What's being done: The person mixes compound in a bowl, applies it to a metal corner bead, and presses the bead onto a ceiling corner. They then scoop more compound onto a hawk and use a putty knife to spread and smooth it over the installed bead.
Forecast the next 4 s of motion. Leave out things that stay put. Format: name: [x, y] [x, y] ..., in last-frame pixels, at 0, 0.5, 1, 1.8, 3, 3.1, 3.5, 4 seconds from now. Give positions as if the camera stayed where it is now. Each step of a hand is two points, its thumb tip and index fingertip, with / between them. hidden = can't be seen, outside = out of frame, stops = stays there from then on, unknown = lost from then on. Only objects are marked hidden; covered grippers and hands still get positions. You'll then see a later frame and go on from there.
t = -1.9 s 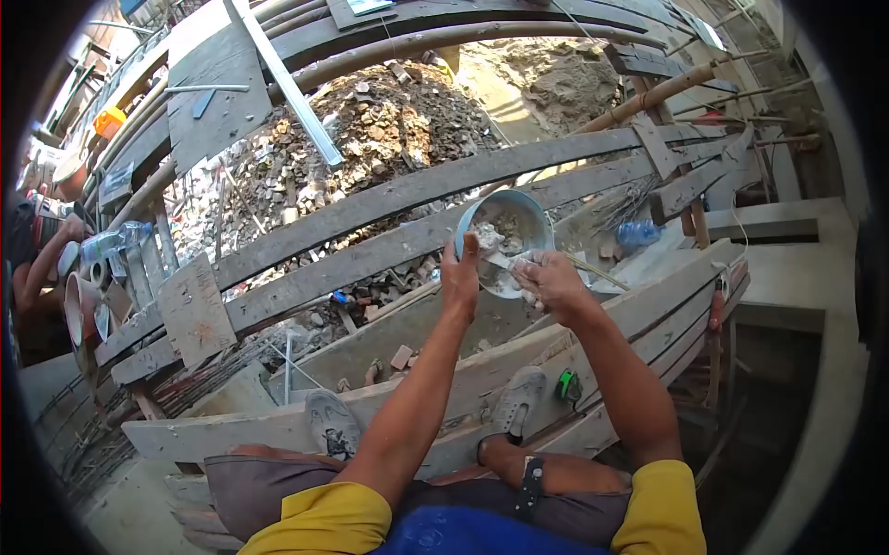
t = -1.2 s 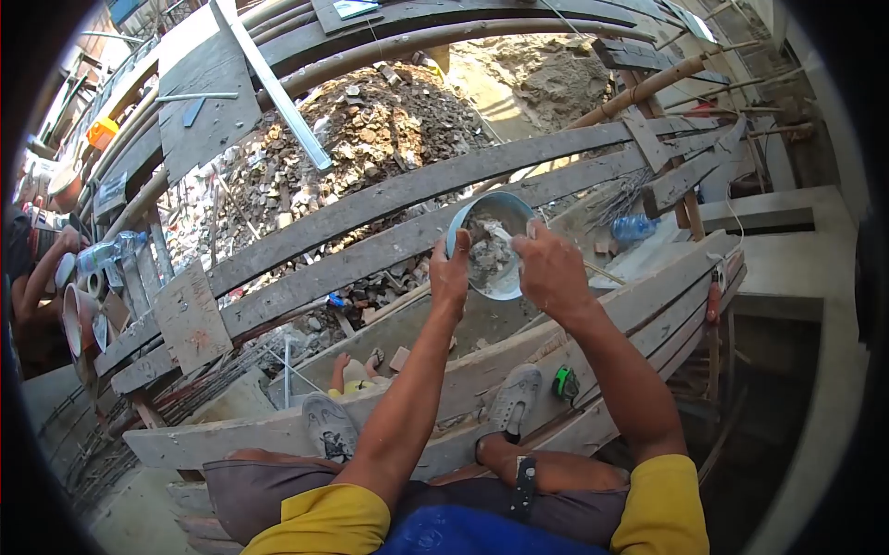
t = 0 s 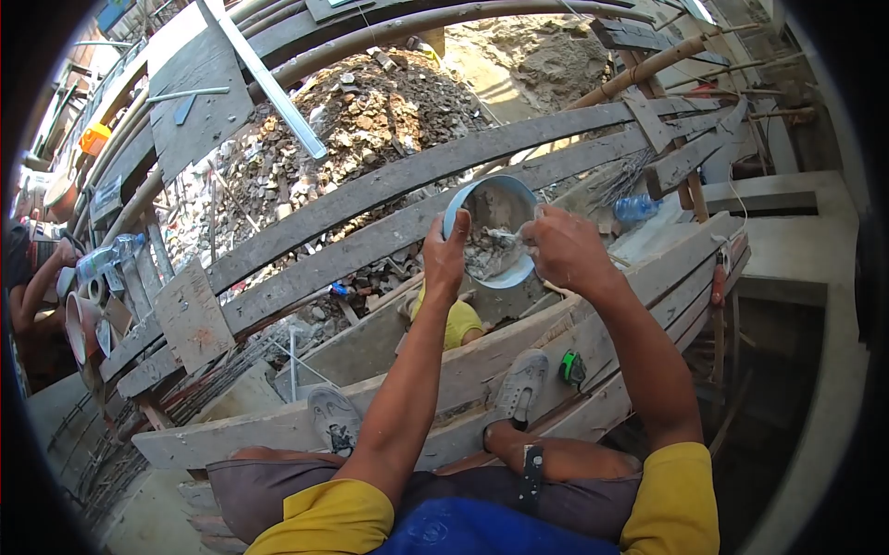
light blue mixing bowl: [495, 230] [489, 223] [477, 213] [492, 224] [503, 225] [498, 233] [500, 236] [504, 229]
wooden-handled putty knife: [520, 237] [538, 203] [507, 269] [539, 223] [505, 236] [507, 242] [514, 233] [522, 215]
left hand: [463, 212]/[462, 214] [460, 209]/[456, 212] [443, 215]/[440, 213] [457, 221]/[454, 222] [470, 222]/[466, 220] [470, 220]/[466, 222] [477, 223]/[467, 224] [481, 221]/[466, 213]
right hand: [541, 242]/[533, 239] [560, 218]/[556, 215] [510, 272]/[515, 272] [553, 238]/[550, 226] [521, 256]/[518, 249] [527, 262]/[516, 252] [541, 240]/[530, 231] [535, 235]/[528, 223]

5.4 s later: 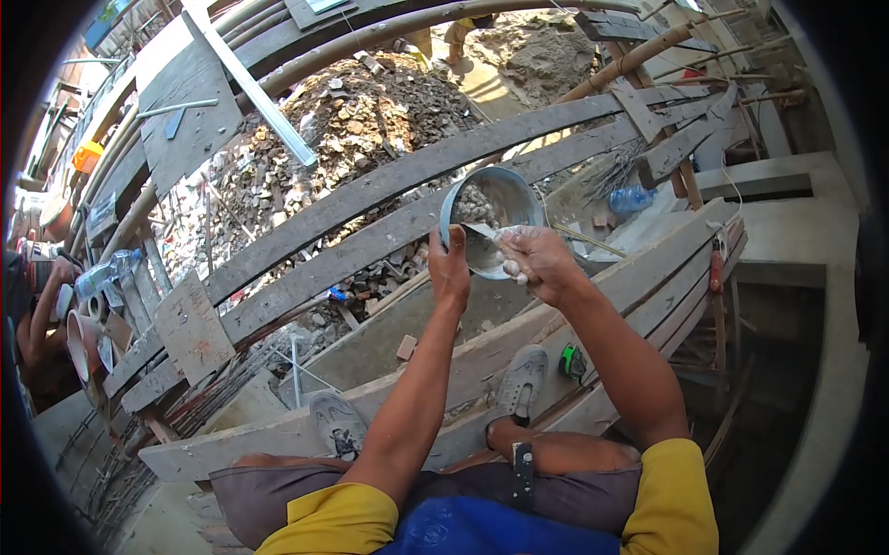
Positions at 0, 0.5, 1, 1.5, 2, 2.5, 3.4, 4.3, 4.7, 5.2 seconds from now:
light blue mixing bowl: [492, 221] [484, 212] [483, 215] [492, 225] [487, 227] [498, 228] [524, 217] [591, 274] [576, 280] [576, 260]
wooden-handled putty knife: [497, 237] [503, 242] [509, 211] [507, 228] [503, 244] [517, 234] [530, 249] [577, 301] [567, 310] [578, 293]
left hand: [457, 225]/[460, 235] [454, 213]/[449, 215] [448, 213]/[446, 213] [465, 218]/[455, 219] [458, 215]/[453, 222] [471, 219]/[462, 225] [494, 199]/[497, 206] [605, 240]/[580, 242] [580, 246]/[563, 253] [566, 237]/[543, 243]
right hand: [506, 233]/[496, 240] [512, 270]/[501, 253] [530, 235]/[521, 230] [528, 247]/[517, 233] [523, 261]/[516, 253] [538, 253]/[531, 242] [562, 294]/[560, 276] [605, 341]/[605, 331] [611, 343]/[617, 337] [608, 295]/[605, 291]

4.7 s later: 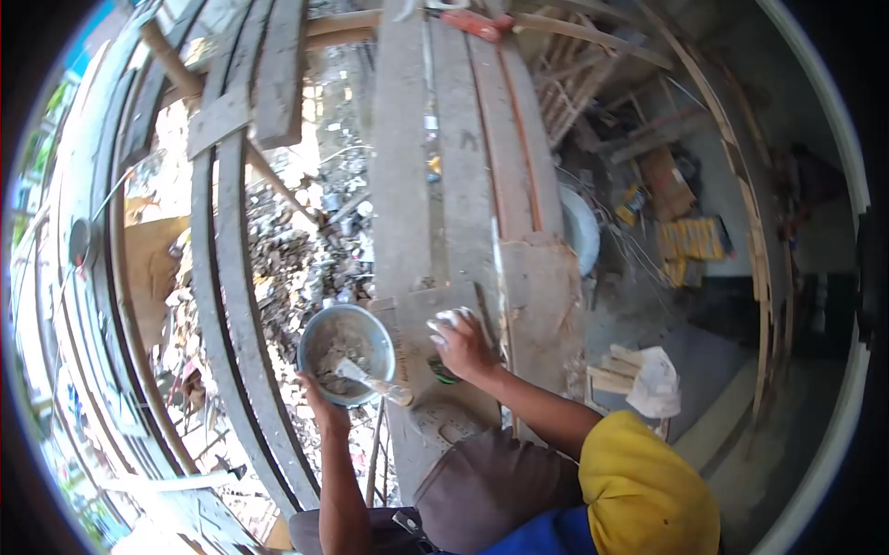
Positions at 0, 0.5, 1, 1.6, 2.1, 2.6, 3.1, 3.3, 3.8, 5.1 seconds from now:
light blue mixing bowl: [346, 355] [308, 392] [293, 436] [277, 478] [275, 479] [270, 474] [264, 489] [262, 492] [263, 483] [266, 433]
wooden-handled putty knife: [372, 382] [339, 407] [323, 443] [307, 458] [283, 473] [283, 517] [281, 520] [279, 521] [267, 493] [282, 418]
left hand: [298, 372]/[317, 355] [279, 413]/[295, 397] [271, 458]/[288, 437] [262, 499]/[273, 475] [265, 501]/[271, 473] [263, 496]/[267, 469] [261, 512]/[260, 479] [258, 513]/[256, 482] [262, 503]/[256, 475] [272, 475]/[259, 437]
right hand: [438, 337]/[435, 324] [364, 346]/[365, 334] [315, 402]/[320, 388] [331, 471]/[302, 437] [294, 475]/[277, 464] [294, 519]/[287, 513] [272, 522]/[255, 515] [286, 524]/[270, 513] [283, 497]/[263, 487] [309, 426]/[298, 416]

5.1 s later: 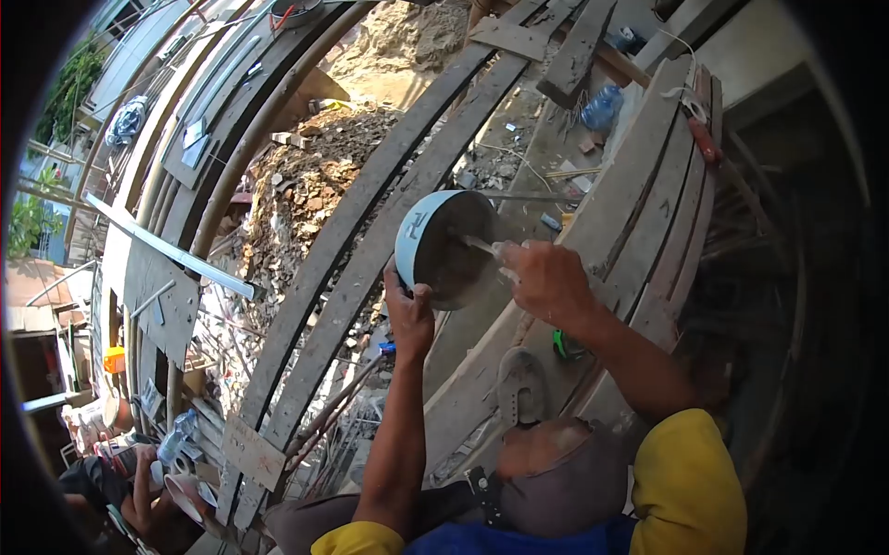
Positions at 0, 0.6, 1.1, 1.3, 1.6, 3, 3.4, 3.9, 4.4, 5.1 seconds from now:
light blue mixing bowl: [447, 250] [456, 243] [449, 245] [447, 243] [447, 243] [443, 243] [431, 247] [436, 249] [427, 245] [380, 249]
wooden-handled putty knife: [490, 248] [492, 295] [495, 252] [492, 249] [481, 278] [492, 232] [477, 290] [467, 258] [448, 278] [425, 267]
left hand: [426, 288]/[406, 255] [439, 280]/[421, 258] [406, 280]/[423, 263] [405, 278]/[419, 264] [417, 274]/[416, 260] [426, 276]/[408, 253] [410, 278]/[398, 260] [402, 283]/[417, 271] [380, 277]/[407, 264] [343, 285]/[369, 277]
right hand: [515, 274]/[511, 258] [492, 303]/[495, 310] [515, 272]/[510, 252] [518, 277]/[506, 253] [512, 291]/[497, 275] [514, 246]/[510, 233] [484, 297]/[487, 300] [497, 270]/[482, 257] [476, 311]/[466, 288] [560, 321]/[571, 304]

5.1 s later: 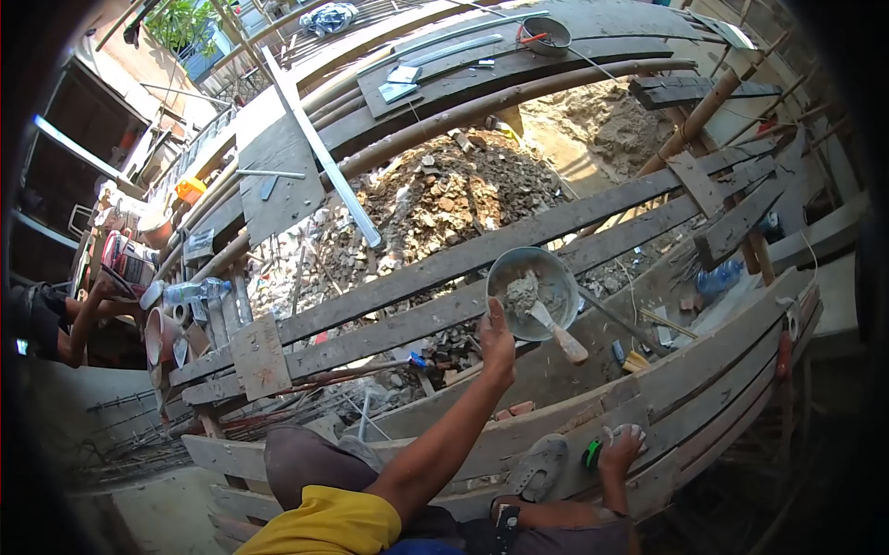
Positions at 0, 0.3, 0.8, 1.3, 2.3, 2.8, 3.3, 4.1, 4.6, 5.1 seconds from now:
light blue mixing bowl: [532, 293] [565, 318] [551, 264] [588, 148] [474, 102] [457, 72] [461, 65] stops
wooden-handled putty knife: [556, 330] [579, 359] [572, 303] [612, 181] [494, 109] [473, 74] [478, 68] [486, 63] stops
left hand: [491, 300]/[500, 306] [527, 314]/[527, 325] [513, 266]/[519, 271] [563, 125]/[571, 155] [450, 100]/[462, 119] [443, 78]/[449, 98] [458, 67]/[464, 91] outside [406, 84]/[387, 98] [412, 71]/[383, 83]
right hand: [608, 435]/[624, 427] [613, 396]/[620, 390] [622, 373]/[632, 375] [627, 371]/[634, 374] [620, 378]/[628, 375] [627, 360]/[639, 351] [632, 164]/[636, 173] [611, 98]/[602, 93] [596, 162]/[593, 158] [609, 180]/[613, 179]

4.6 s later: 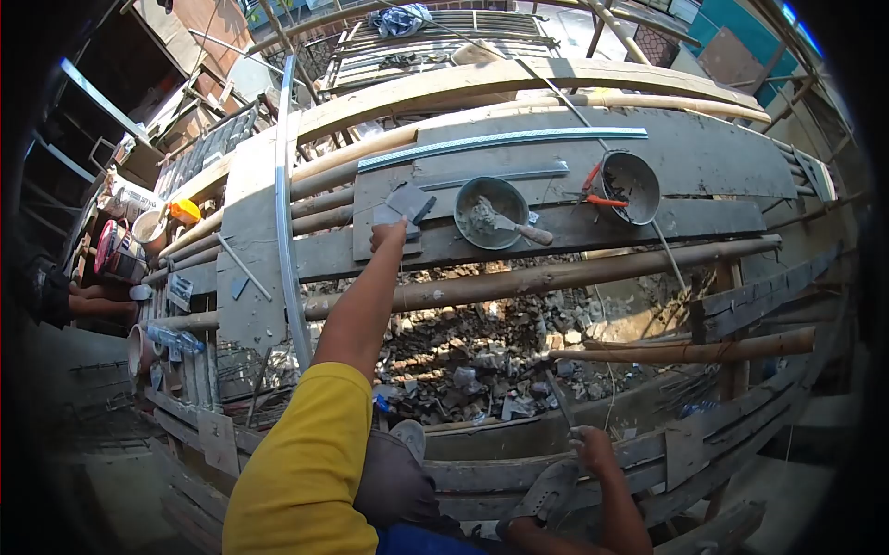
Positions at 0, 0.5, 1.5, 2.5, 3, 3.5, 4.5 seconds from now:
flat metal scraper blade: [388, 222] [394, 216] [393, 224] [393, 229] [618, 318] [610, 336] [602, 344]
flat metal scraper blade: [411, 203] [411, 203] [402, 220] [417, 223] [638, 331] [626, 367] [627, 375]
left hand: [406, 221]/[381, 228] [418, 206]/[376, 213] [383, 217]/[370, 222] [390, 228]/[382, 224] [619, 312]/[609, 307] [606, 351]/[605, 337] [603, 347]/[595, 326]
right hand: [573, 443]/[575, 432] [569, 473]/[577, 467] [571, 476]/[579, 471] [540, 439]/[547, 432] [655, 362]/[627, 353] [623, 392]/[634, 378] [628, 388]/[630, 375]

